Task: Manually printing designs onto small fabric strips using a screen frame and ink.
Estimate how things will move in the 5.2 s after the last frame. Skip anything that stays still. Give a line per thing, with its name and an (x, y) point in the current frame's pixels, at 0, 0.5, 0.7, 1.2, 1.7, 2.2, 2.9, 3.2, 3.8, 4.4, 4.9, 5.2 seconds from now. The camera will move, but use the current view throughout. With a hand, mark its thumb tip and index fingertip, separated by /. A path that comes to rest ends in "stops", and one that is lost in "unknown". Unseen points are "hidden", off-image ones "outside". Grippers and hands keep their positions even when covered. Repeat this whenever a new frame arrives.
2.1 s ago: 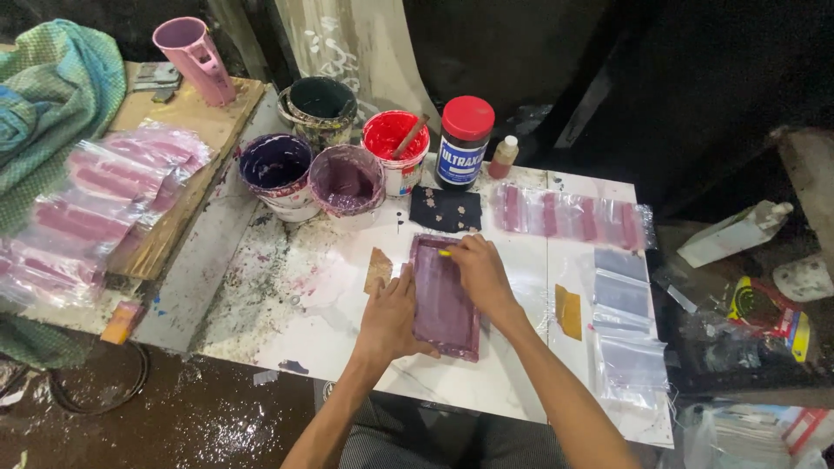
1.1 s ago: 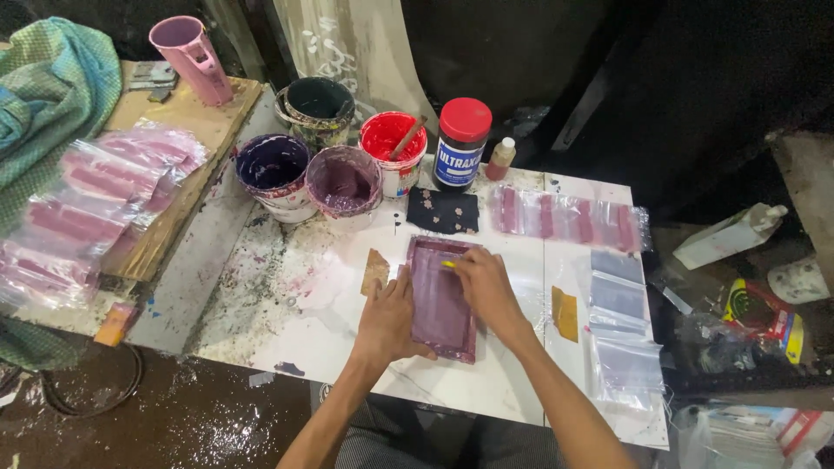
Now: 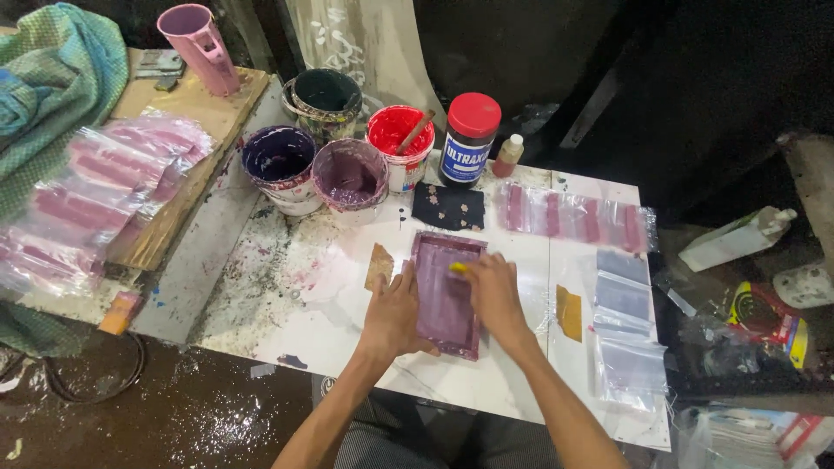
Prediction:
small yellow squeegee: (461, 268) (448, 275) (442, 312) (452, 253) (438, 312) (451, 252) (440, 326) (458, 254) (452, 239) stops
left hand: (436, 356)/(418, 282) (437, 354)/(419, 281) (437, 357)/(418, 279) (436, 357)/(415, 279) (437, 357)/(417, 279) (437, 357)/(416, 279) (438, 354)/(418, 273) (435, 357)/(417, 282) (437, 355)/(418, 280) (373, 303)/(394, 281) stops
right hand: (467, 276)/(460, 275) (453, 278)/(448, 280) (449, 322)/(442, 320) (454, 257)/(451, 258) (448, 322)/(437, 316) (456, 253)/(450, 257) (436, 341)/(437, 336) (460, 256)/(455, 254) (455, 244)/(453, 232) (492, 305)/(489, 293) (475, 314)/(475, 308) (475, 315)/(474, 314)

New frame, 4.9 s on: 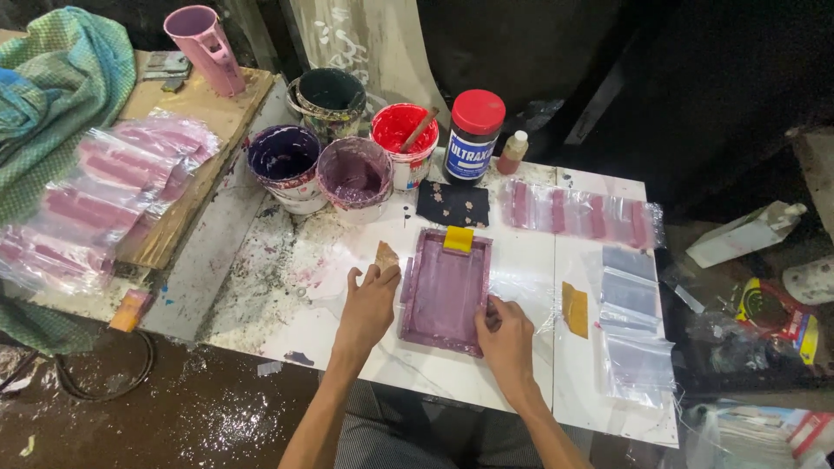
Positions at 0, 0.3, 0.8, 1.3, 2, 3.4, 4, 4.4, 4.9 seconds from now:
purple ink-stained screen printing frame: (447, 290) (446, 290) (446, 290) (446, 289) (446, 289) (496, 299) stops
right hand: (480, 310)/(480, 304) (479, 311)/(478, 310) (479, 311)/(487, 300) (479, 311)/(488, 299) (479, 310)/(488, 298) (531, 319)/(537, 302) (525, 321)/(530, 304) stops

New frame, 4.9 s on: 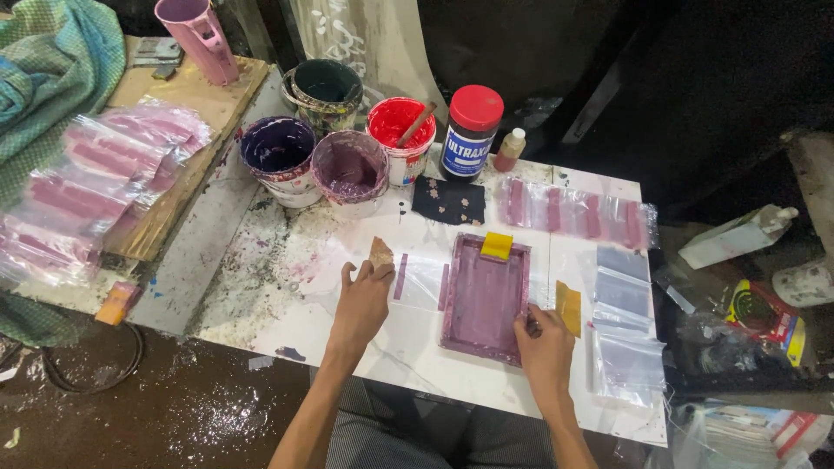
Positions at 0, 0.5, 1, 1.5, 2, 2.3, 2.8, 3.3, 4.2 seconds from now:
left hand: (370, 289)/(389, 281) (367, 290)/(389, 282) (368, 288)/(389, 279) (370, 287)/(389, 281) (464, 358)/(452, 292) (461, 355)/(454, 294) (465, 354)/(456, 295) (464, 356)/(454, 302) (466, 356)/(454, 306)
right hand: (519, 319)/(524, 302) (519, 319)/(527, 303) (521, 318)/(528, 304) (520, 317)/(529, 304) (521, 261)/(515, 245) (502, 244)/(493, 229) (495, 266)/(489, 265) (496, 264)/(488, 263) (500, 257)/(490, 258)

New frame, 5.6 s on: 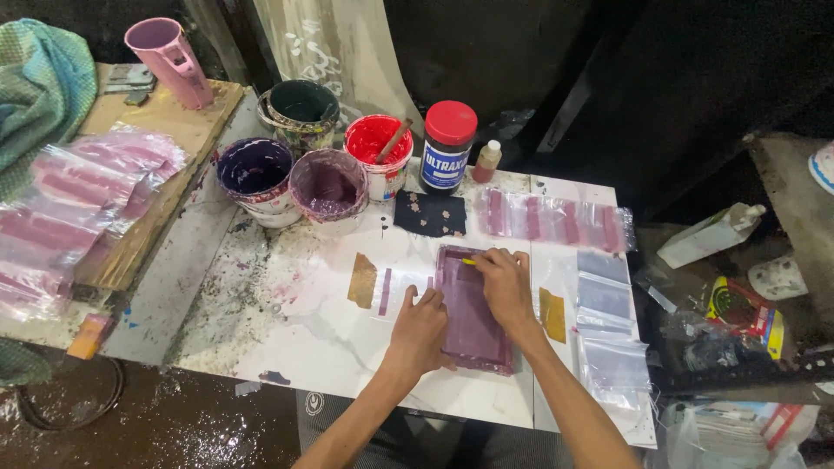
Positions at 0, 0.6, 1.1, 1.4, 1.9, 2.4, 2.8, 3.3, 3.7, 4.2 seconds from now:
small yellow squeegee: (472, 262) (465, 345) (480, 264) (478, 288) (480, 305) (469, 292) (465, 342) (480, 281) (477, 346) (471, 268)
right hand: (480, 264)/(471, 264) (486, 355)/(464, 340) (489, 267)/(481, 269) (484, 290)/(476, 293) (487, 313)/(477, 317) (476, 296)/(468, 297) (479, 352)/(462, 344) (498, 293)/(477, 283) (487, 351)/(472, 349) (477, 271)/(469, 273)

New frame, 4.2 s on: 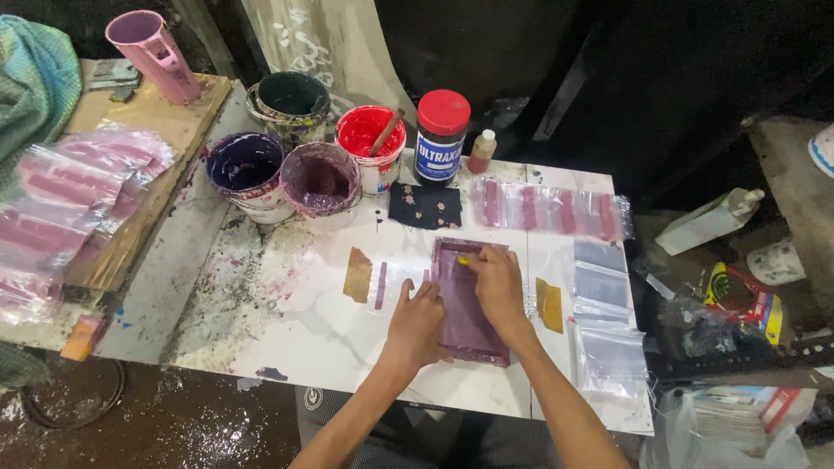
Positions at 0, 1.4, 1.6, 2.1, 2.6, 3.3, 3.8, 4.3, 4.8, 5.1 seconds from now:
small yellow squeegee: (467, 261) (455, 334) (464, 322) (471, 264) (466, 348) (469, 253) stops
left hand: (450, 363)/(436, 311) (453, 362)/(436, 315) (450, 362)/(435, 314) (449, 363)/(436, 313) (454, 362)/(435, 317) (450, 363)/(436, 315) (450, 363)/(436, 312) (380, 311)/(402, 298) stops
right hand: (473, 263)/(465, 265) (456, 350)/(451, 336) (468, 325)/(460, 332) (475, 265)/(473, 271) (489, 354)/(468, 351) (470, 252)/(465, 253) (511, 271)/(500, 263) (503, 322)/(508, 309) stops

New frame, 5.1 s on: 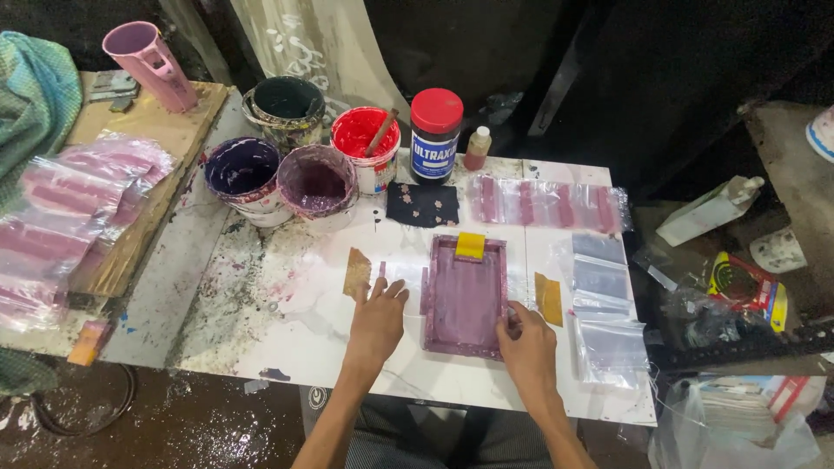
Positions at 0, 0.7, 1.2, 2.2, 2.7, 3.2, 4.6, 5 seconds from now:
purple ink-stained screen printing frame: (465, 296) (465, 296) (464, 295) (511, 295) stops
right hand: (499, 320)/(507, 302) (500, 320)/(506, 300) (501, 319)/(505, 299) (551, 319)/(555, 299) stops

